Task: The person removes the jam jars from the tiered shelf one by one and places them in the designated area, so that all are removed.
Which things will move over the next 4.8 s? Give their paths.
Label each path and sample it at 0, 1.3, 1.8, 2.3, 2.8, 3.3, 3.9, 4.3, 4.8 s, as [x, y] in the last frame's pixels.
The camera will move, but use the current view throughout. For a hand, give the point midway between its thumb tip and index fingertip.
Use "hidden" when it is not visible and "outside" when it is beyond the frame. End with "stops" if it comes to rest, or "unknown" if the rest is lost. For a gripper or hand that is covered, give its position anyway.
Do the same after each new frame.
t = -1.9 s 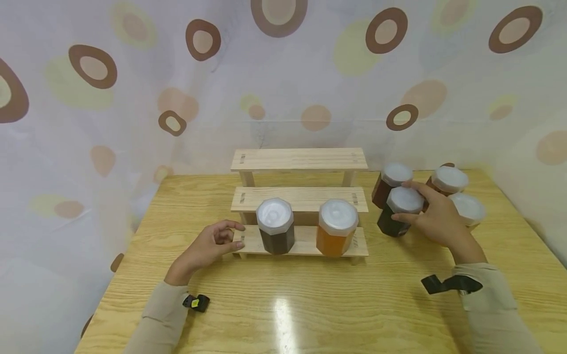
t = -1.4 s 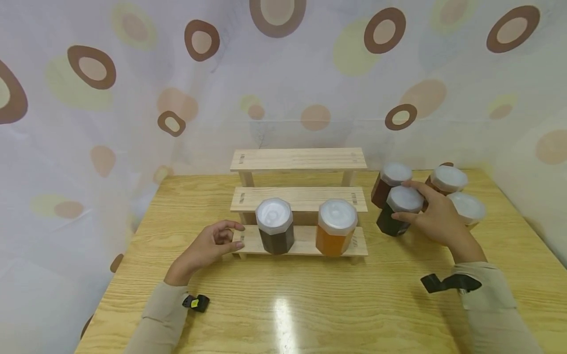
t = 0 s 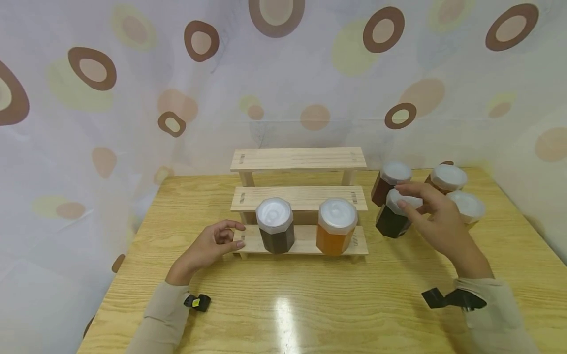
orange jam jar with white lid: [337, 227] [337, 227] [337, 227] [336, 226] [336, 226] [338, 227] [360, 224] [379, 224] [408, 226]
right hand: [400, 195] [362, 213] [348, 217] [338, 217] [336, 217] [339, 217] [361, 213] [382, 214] [410, 216]

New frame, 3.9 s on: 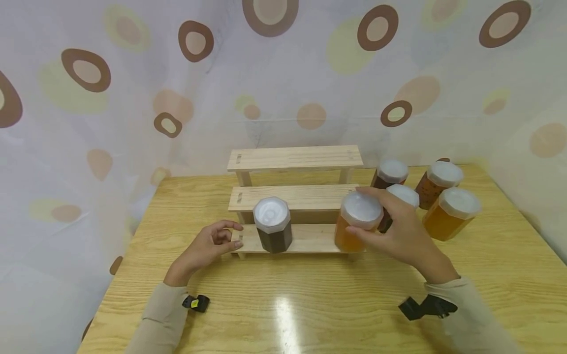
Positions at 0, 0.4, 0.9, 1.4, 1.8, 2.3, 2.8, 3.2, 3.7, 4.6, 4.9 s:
orange jam jar with white lid: [357, 222] [377, 222] [406, 224] [438, 226] [455, 232] [467, 239] [467, 243] stops
right hand: [358, 211] [378, 211] [407, 213] [437, 215] [453, 220] [467, 225] [467, 231] stops

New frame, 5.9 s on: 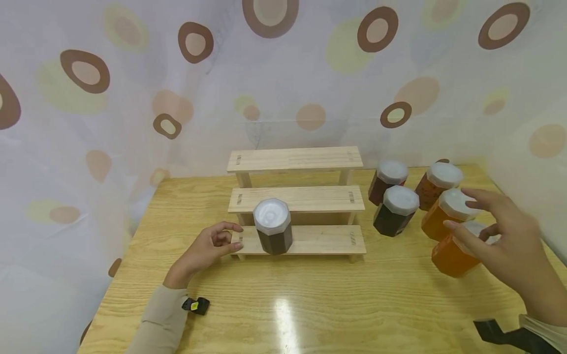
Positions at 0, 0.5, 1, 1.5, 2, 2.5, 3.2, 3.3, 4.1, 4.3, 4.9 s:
dark brown jam jar with white lid: [274, 226] [274, 226] [274, 226] [274, 226] [273, 226] [273, 225] [301, 221] [309, 221] [368, 222] [381, 221] [408, 229]
right hand: [453, 207] [383, 205] [330, 206] [297, 210] [273, 220] [272, 218] [299, 213] [306, 212] [364, 210] [378, 210] [405, 220]

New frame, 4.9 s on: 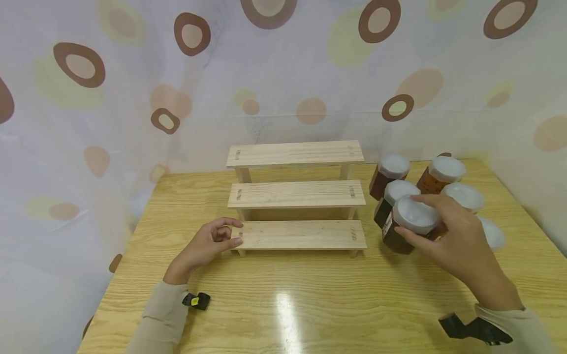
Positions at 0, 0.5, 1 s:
dark brown jam jar with white lid: [409, 224] [410, 233] [410, 237]
right hand: [406, 215] [410, 225] [410, 230]

